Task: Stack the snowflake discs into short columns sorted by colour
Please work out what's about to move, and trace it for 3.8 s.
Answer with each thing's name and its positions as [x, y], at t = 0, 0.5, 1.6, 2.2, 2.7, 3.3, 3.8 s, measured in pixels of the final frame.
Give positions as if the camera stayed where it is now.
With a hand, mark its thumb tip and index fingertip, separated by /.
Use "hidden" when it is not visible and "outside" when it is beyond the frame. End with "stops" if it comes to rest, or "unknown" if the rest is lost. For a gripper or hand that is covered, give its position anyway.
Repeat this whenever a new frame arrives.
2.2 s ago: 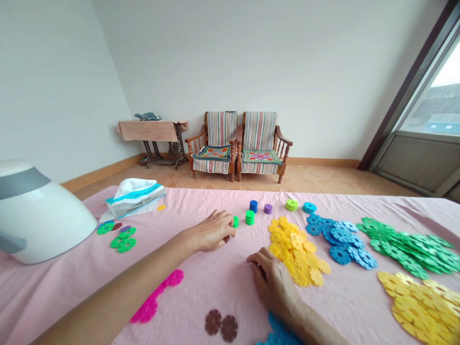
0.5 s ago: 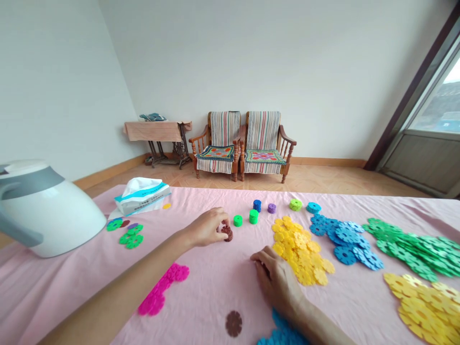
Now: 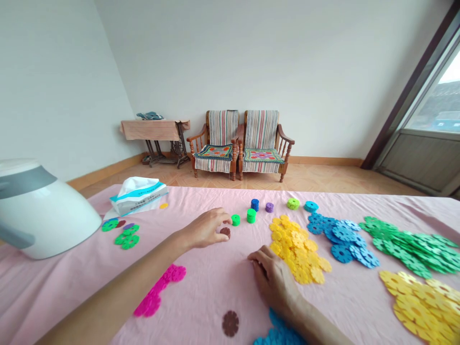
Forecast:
brown snowflake disc: [231, 323] [231, 325] [226, 230] stops
left hand: [227, 238]/[232, 231] outside/[235, 339] [225, 235]/[226, 227] [227, 238]/[231, 230] [228, 237]/[228, 237] outside outside

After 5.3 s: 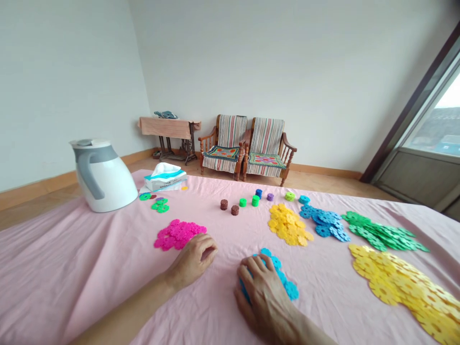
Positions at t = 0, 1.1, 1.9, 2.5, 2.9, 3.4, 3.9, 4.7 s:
blue snowflake disc: hidden [248, 232] [244, 225] [246, 219] [246, 214] [245, 214] hidden hidden
left hand: [215, 250]/[217, 256] [231, 253]/[234, 258] [231, 250]/[235, 253] [232, 250]/[234, 254] [232, 249]/[235, 253] [226, 231]/[230, 215] [229, 221]/[231, 207] [228, 222]/[234, 208]
right hand: [240, 289]/[237, 286] [251, 235]/[255, 242] [249, 228]/[244, 221] [246, 219]/[247, 218] [247, 216]/[247, 214] [250, 218]/[242, 218] [247, 217]/[238, 215] [245, 215]/[237, 214]

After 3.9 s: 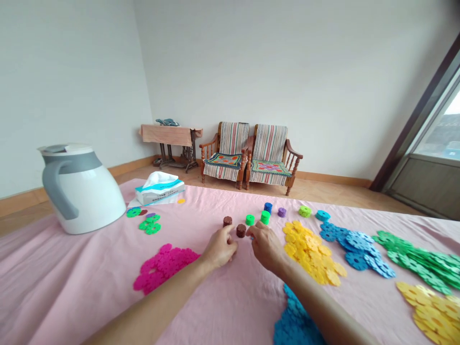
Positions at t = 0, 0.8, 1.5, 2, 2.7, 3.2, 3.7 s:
blue snowflake disc: hidden hidden hidden [292, 285] [263, 236] stops
left hand: [235, 246]/[237, 226] [234, 247]/[240, 227] [279, 295]/[291, 291] [290, 296]/[294, 288] [258, 236]/[259, 238] [258, 238]/[259, 240] [252, 236]/[255, 241]
right hand: [258, 240]/[246, 237] [255, 238]/[245, 236] [295, 254]/[289, 255] [303, 249]/[296, 250] [301, 249]/[293, 250] stops

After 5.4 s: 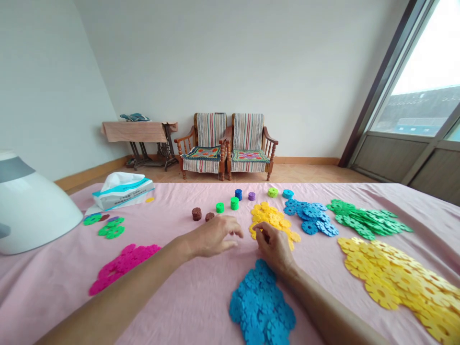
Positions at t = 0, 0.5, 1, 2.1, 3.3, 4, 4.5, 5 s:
blue snowflake disc: hidden [237, 306] [226, 216] [227, 224] stops
blue snowflake disc: hidden hidden hidden hidden hidden [229, 318] [230, 315] [226, 309]
left hand: [237, 245]/[244, 241] [240, 328]/[248, 311] [226, 220]/[232, 217] [225, 227]/[232, 227] [252, 315]/[264, 298] [238, 259]/[246, 266] [232, 342]/[233, 316] [225, 324]/[241, 305]

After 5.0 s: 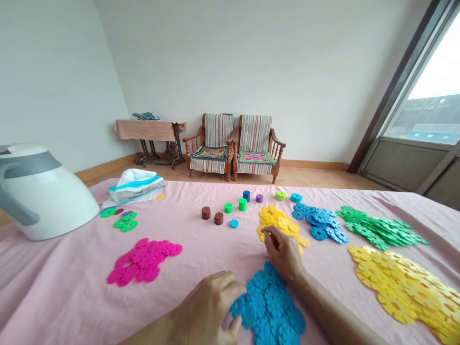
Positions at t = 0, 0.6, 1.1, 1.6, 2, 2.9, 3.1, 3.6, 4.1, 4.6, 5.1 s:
blue snowflake disc: [238, 307] [227, 268] [243, 224] [233, 222] stops
pile of blue snowflake discs: [270, 306] [270, 306] [270, 306] [270, 306] [270, 306] [270, 306] [270, 306] [251, 304] [220, 289] [228, 278] [226, 276]
left hand: [235, 321]/[251, 303] [226, 265]/[232, 248] [223, 254]/[218, 269] [214, 242]/[214, 254] [214, 243]/[215, 255] [225, 256]/[223, 263] [215, 246]/[218, 248] [204, 241]/[209, 239] [196, 239]/[202, 235] outside/[262, 309] [185, 270]/[191, 280]
right hand: [266, 234]/[261, 235] [227, 283]/[221, 262] [240, 227]/[243, 225] [231, 225]/[235, 222] [232, 226]/[236, 223] [279, 306]/[271, 243] [288, 339]/[280, 271] [248, 326]/[245, 265] [210, 280]/[213, 246] [258, 227]/[245, 243] [236, 272]/[232, 260]

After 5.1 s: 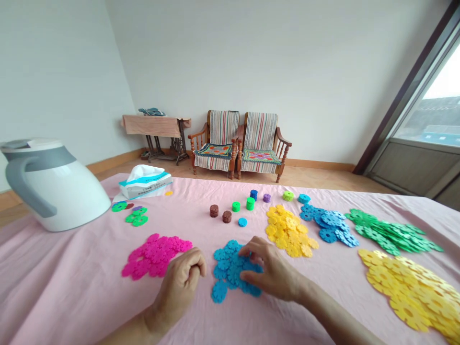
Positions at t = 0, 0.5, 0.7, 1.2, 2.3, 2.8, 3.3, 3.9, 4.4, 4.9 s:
blue snowflake disc: hidden hidden hidden [248, 220] [236, 225] [244, 218] [242, 222] hidden hidden [241, 222]
left hand: [197, 266]/[203, 275] [196, 266]/[203, 271] [197, 266]/[205, 271] [195, 266]/[205, 271] [195, 267]/[206, 272] [196, 267]/[206, 273] [196, 268]/[206, 273] [196, 267]/[206, 273] [196, 267]/[206, 273] [199, 262]/[208, 265]
right hand: [247, 269]/[243, 258] [257, 277]/[250, 269] [256, 276]/[250, 270] [247, 221]/[250, 219] [237, 230]/[232, 221] [243, 219]/[245, 215] [243, 223]/[244, 220] [229, 241]/[229, 235] [231, 241]/[234, 235] [229, 241]/[228, 238]

